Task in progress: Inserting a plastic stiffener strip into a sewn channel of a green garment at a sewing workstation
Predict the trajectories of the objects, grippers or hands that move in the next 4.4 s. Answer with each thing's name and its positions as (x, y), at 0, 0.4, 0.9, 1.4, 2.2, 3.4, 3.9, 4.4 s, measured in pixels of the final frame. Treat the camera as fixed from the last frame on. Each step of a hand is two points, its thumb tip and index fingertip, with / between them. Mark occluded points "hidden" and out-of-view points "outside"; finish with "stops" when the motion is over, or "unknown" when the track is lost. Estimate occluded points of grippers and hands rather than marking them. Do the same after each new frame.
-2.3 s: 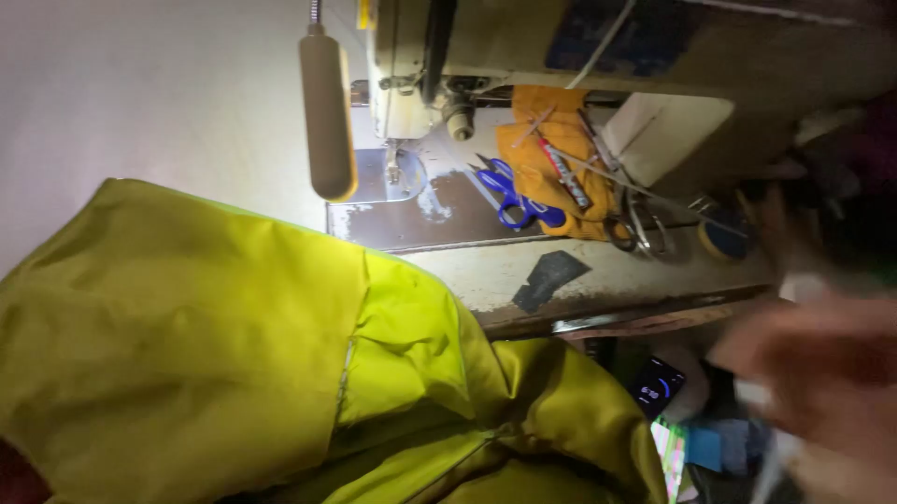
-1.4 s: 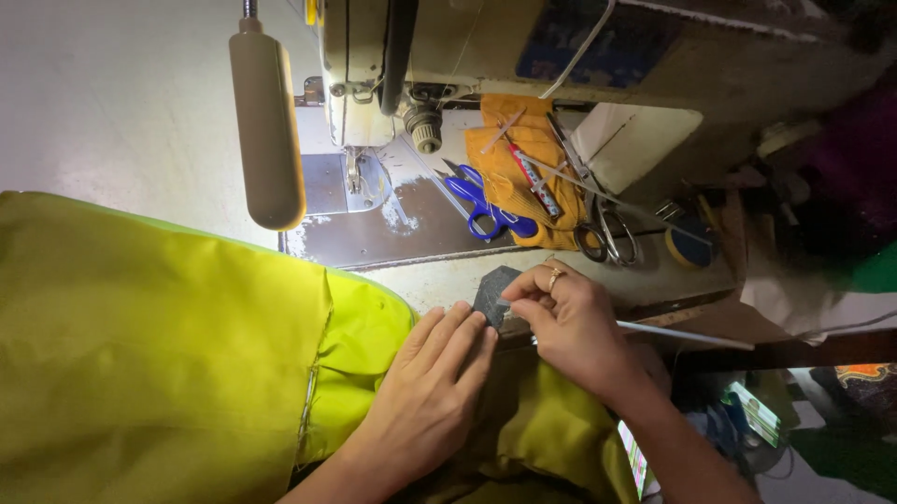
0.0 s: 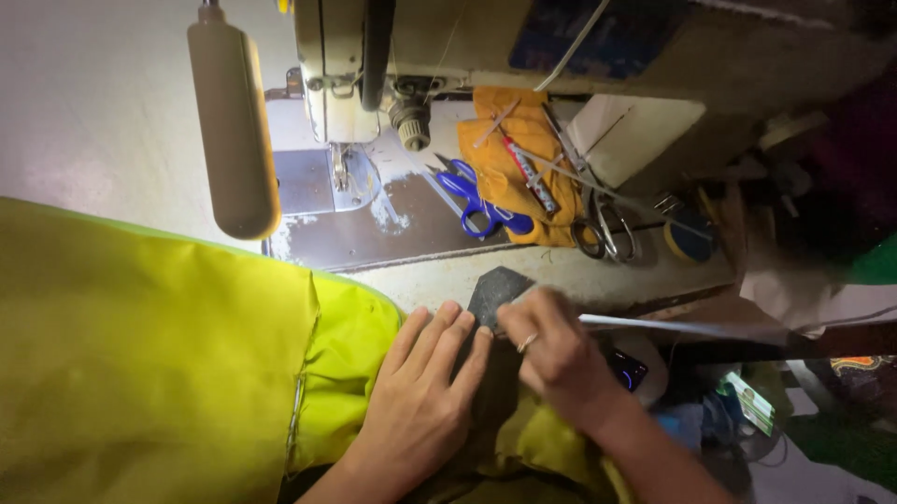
white plastic stiffener strip: (642, 323) (608, 346) (629, 333) (647, 326) (636, 301) (626, 344) (640, 334) (636, 342)
left hand: (468, 369)/(488, 335) (473, 353)/(476, 346) (461, 351)/(470, 344) (473, 357)/(480, 340) stops
right hand: (539, 349)/(513, 314) (524, 355)/(498, 369) (521, 326)/(505, 330) (539, 331)/(503, 325) (542, 309)/(507, 300) (533, 321)/(499, 312) (523, 320)/(499, 320) (531, 328)/(504, 320)

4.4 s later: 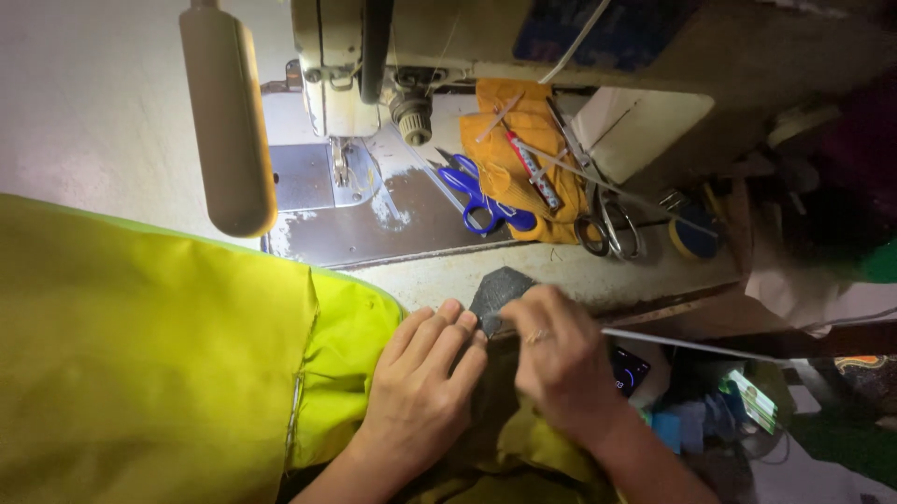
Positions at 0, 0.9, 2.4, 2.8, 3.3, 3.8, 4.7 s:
white plastic stiffener strip: (642, 337) (619, 347) (621, 326) (621, 350) (643, 357) (650, 317) (656, 324)
dark gray sandpaper scrap: (498, 294) (499, 294) (505, 271) (497, 283) (495, 280) (492, 263) (507, 281)
left hand: (476, 347)/(482, 340) (471, 347)/(475, 347) (481, 346)/(489, 304) (496, 348)/(502, 339) (480, 340)/(491, 324) (481, 340)/(487, 326) (473, 361)/(480, 336)
right hand: (534, 322)/(506, 314) (523, 347)/(496, 348) (524, 300)/(517, 294) (516, 339)/(518, 337) (528, 316)/(516, 313) (532, 293)/(507, 292) (542, 308)/(522, 310)

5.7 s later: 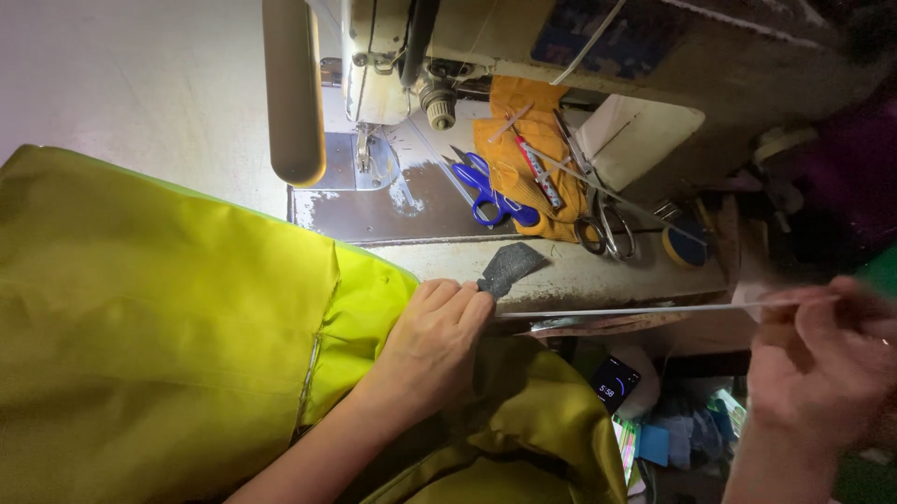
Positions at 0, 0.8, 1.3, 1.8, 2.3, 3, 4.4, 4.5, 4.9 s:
white plastic stiffener strip: (659, 309) (628, 295) (640, 321) (626, 297) (616, 319) (629, 306) (649, 311) (651, 312) (612, 320)
left hand: (466, 327)/(476, 330) (480, 326)/(488, 320) (483, 324)/(486, 321) (478, 328)/(483, 321) (477, 325)/(486, 316) (480, 324)/(489, 314) (486, 320)/(491, 315) (480, 324)/(488, 318) (477, 323)/(490, 311)
right hand: (802, 294)/(824, 283) (538, 287)/(509, 280) (520, 293)/(507, 298) (544, 301)/(520, 289) (528, 274)/(518, 278) (532, 298)/(503, 290) (537, 286)/(514, 272) (535, 305)/(506, 278) (525, 297)/(513, 300)

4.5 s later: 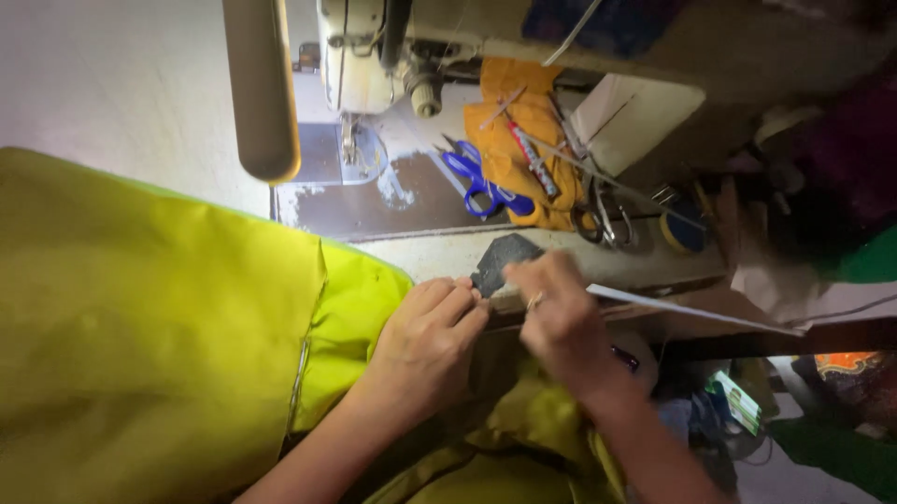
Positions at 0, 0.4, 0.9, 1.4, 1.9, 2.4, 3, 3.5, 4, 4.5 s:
white plastic stiffener strip: (652, 302) (612, 312) (598, 311) (619, 323) (634, 305) (629, 313) (655, 292) (617, 315) (680, 238) (654, 265)
left hand: (476, 319)/(483, 313) (472, 318)/(486, 306) (473, 314)/(472, 330) (468, 325)/(473, 325) (475, 325)/(484, 318) (473, 330)/(485, 315) (473, 328)/(484, 314) (471, 330)/(474, 323) (470, 328)/(481, 324) (474, 326)/(482, 323)
right hand: (532, 297)/(501, 270) (522, 290)/(509, 294) (520, 304)/(500, 312) (522, 290)/(512, 292) (535, 291)/(497, 282) (526, 309)/(500, 289) (552, 287)/(528, 266) (535, 319)/(497, 307) (511, 268)/(512, 287) (519, 293)/(495, 284)

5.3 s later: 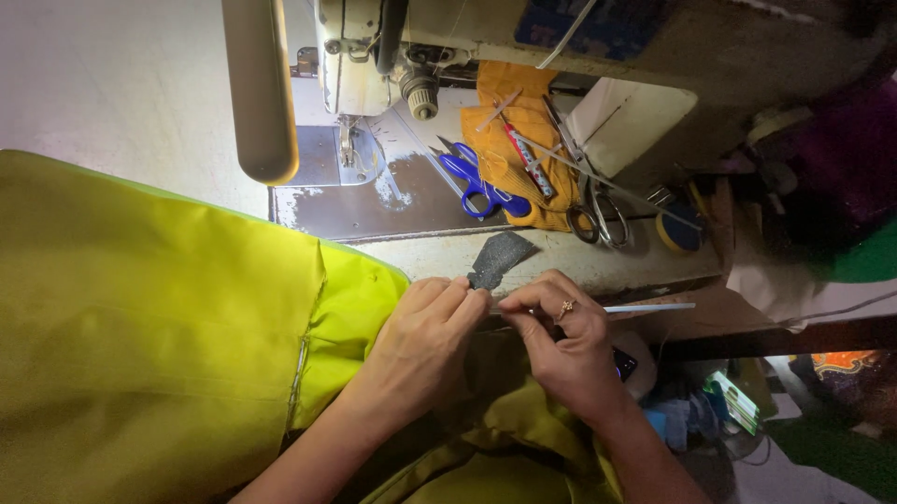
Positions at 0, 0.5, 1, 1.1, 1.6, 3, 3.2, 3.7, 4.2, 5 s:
white plastic stiffener strip: (600, 309) (620, 293) (625, 276) (633, 275) (646, 303) (596, 325) (609, 315) (600, 331) (597, 327) (634, 368)
left hand: (478, 328)/(477, 321) (469, 324)/(479, 319) (464, 327)/(473, 325) (462, 326)/(471, 328) (465, 328)/(471, 330) (469, 327)/(473, 329) (465, 338)/(472, 328) (461, 337)/(476, 304) (476, 329)/(480, 322) (495, 316)/(496, 295)
right hand: (505, 307)/(503, 313) (519, 290)/(493, 290) (512, 277)/(498, 284) (516, 269)/(501, 275) (528, 276)/(512, 278) (506, 294)/(489, 293) (512, 285)/(495, 287) (514, 292)/(507, 295) (504, 306)/(498, 313) (572, 312)/(561, 298)

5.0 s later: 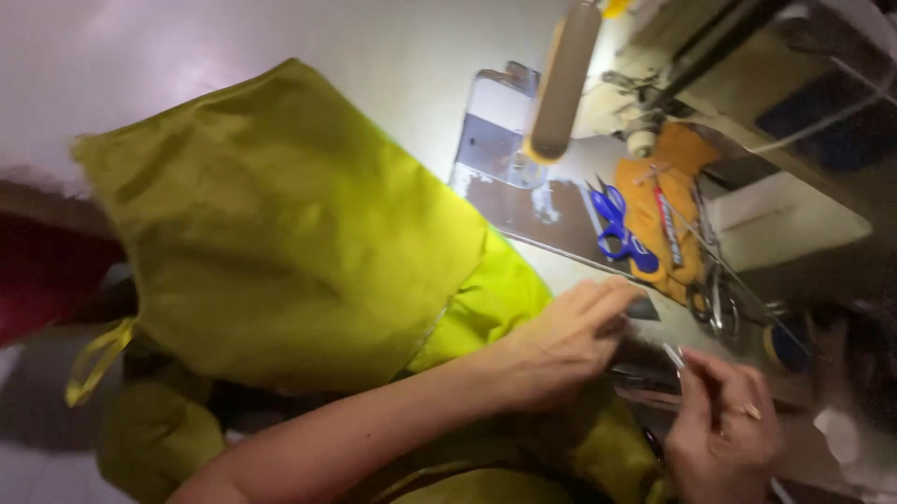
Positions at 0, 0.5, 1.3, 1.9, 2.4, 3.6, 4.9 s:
white plastic stiffener strip: (743, 441) (583, 489) (785, 303) (847, 306) (770, 224) (777, 234) (737, 227)
lime green satin garment: (371, 308) (371, 308) (406, 317) (455, 271) (453, 260) (446, 262) (443, 263)
left hand: (623, 341)/(625, 324) (503, 456)/(503, 456) (474, 311)/(479, 303) (493, 263)/(510, 261) (488, 284)/(513, 287) (533, 284)/(522, 290) (525, 282)/(520, 297)
right hand: (691, 368)/(686, 351) (600, 494)/(575, 464) (634, 391)/(617, 375) (620, 297)/(636, 296) (614, 268)/(616, 260) (609, 281)/(610, 278) (606, 274)/(605, 269)

